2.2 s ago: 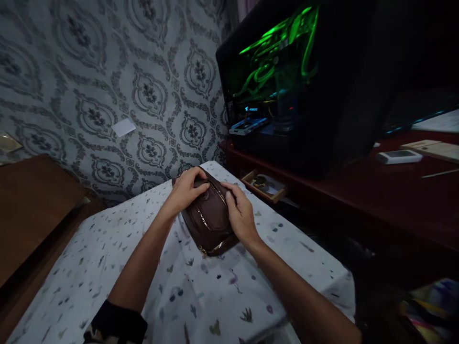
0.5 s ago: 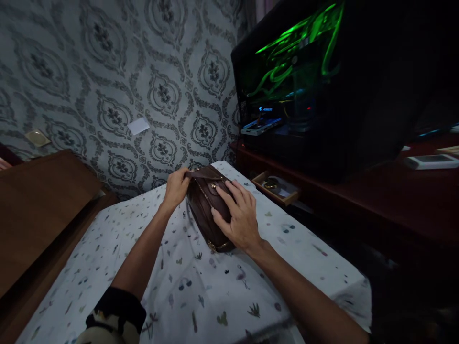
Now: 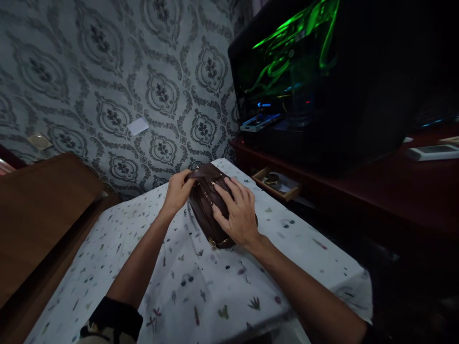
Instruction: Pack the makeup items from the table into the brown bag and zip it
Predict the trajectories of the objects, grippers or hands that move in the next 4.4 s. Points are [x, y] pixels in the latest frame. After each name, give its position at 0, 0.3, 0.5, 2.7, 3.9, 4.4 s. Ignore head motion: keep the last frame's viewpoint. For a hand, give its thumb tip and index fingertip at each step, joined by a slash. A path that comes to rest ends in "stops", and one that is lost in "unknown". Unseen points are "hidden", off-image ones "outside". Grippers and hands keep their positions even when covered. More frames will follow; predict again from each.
left hand: [196, 177]/[195, 185] [197, 180]/[195, 186] [199, 181]/[196, 188] [211, 189]/[210, 181] [199, 186]/[196, 195] [203, 190]/[204, 192]
right hand: [215, 204]/[213, 186] [215, 204]/[214, 186] [215, 204]/[214, 185] [222, 202]/[229, 186] [216, 210]/[230, 184] [226, 202]/[231, 187]

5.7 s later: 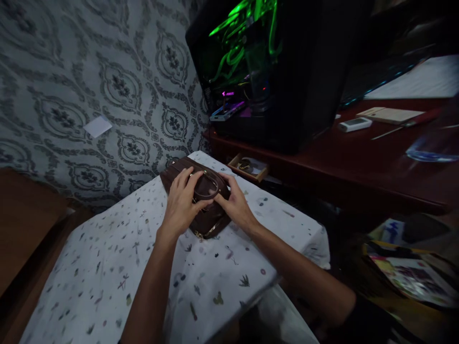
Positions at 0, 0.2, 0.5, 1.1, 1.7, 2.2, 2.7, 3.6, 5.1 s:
left hand: [211, 197]/[204, 173] [209, 200]/[204, 174] [205, 194]/[204, 172] [201, 173]/[202, 176] [208, 179]/[209, 185] [186, 189]/[186, 183] [183, 188]/[184, 190] [200, 191]/[198, 182] [207, 190]/[211, 186]
right hand: [210, 192]/[216, 175] [209, 192]/[216, 174] [208, 193]/[215, 174] [208, 195]/[214, 176] [211, 193]/[211, 175] [208, 195]/[212, 175] [203, 204]/[213, 174] [210, 195]/[211, 175] [210, 195]/[214, 172]

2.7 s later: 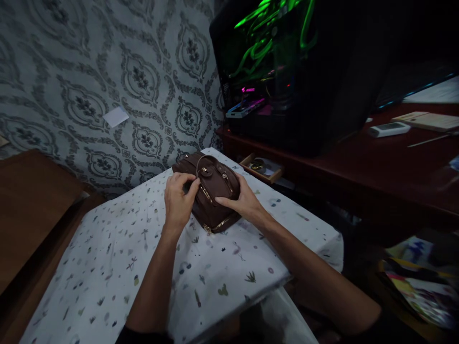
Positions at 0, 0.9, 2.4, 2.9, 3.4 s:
left hand: [196, 179]/[197, 182] [213, 184]/[212, 175] [221, 183]/[225, 180] [201, 192]/[204, 195] [206, 200]/[211, 203]
right hand: [214, 197]/[226, 170] [223, 189]/[225, 169] [223, 189]/[227, 168] [213, 202]/[232, 165] [214, 203]/[230, 166]

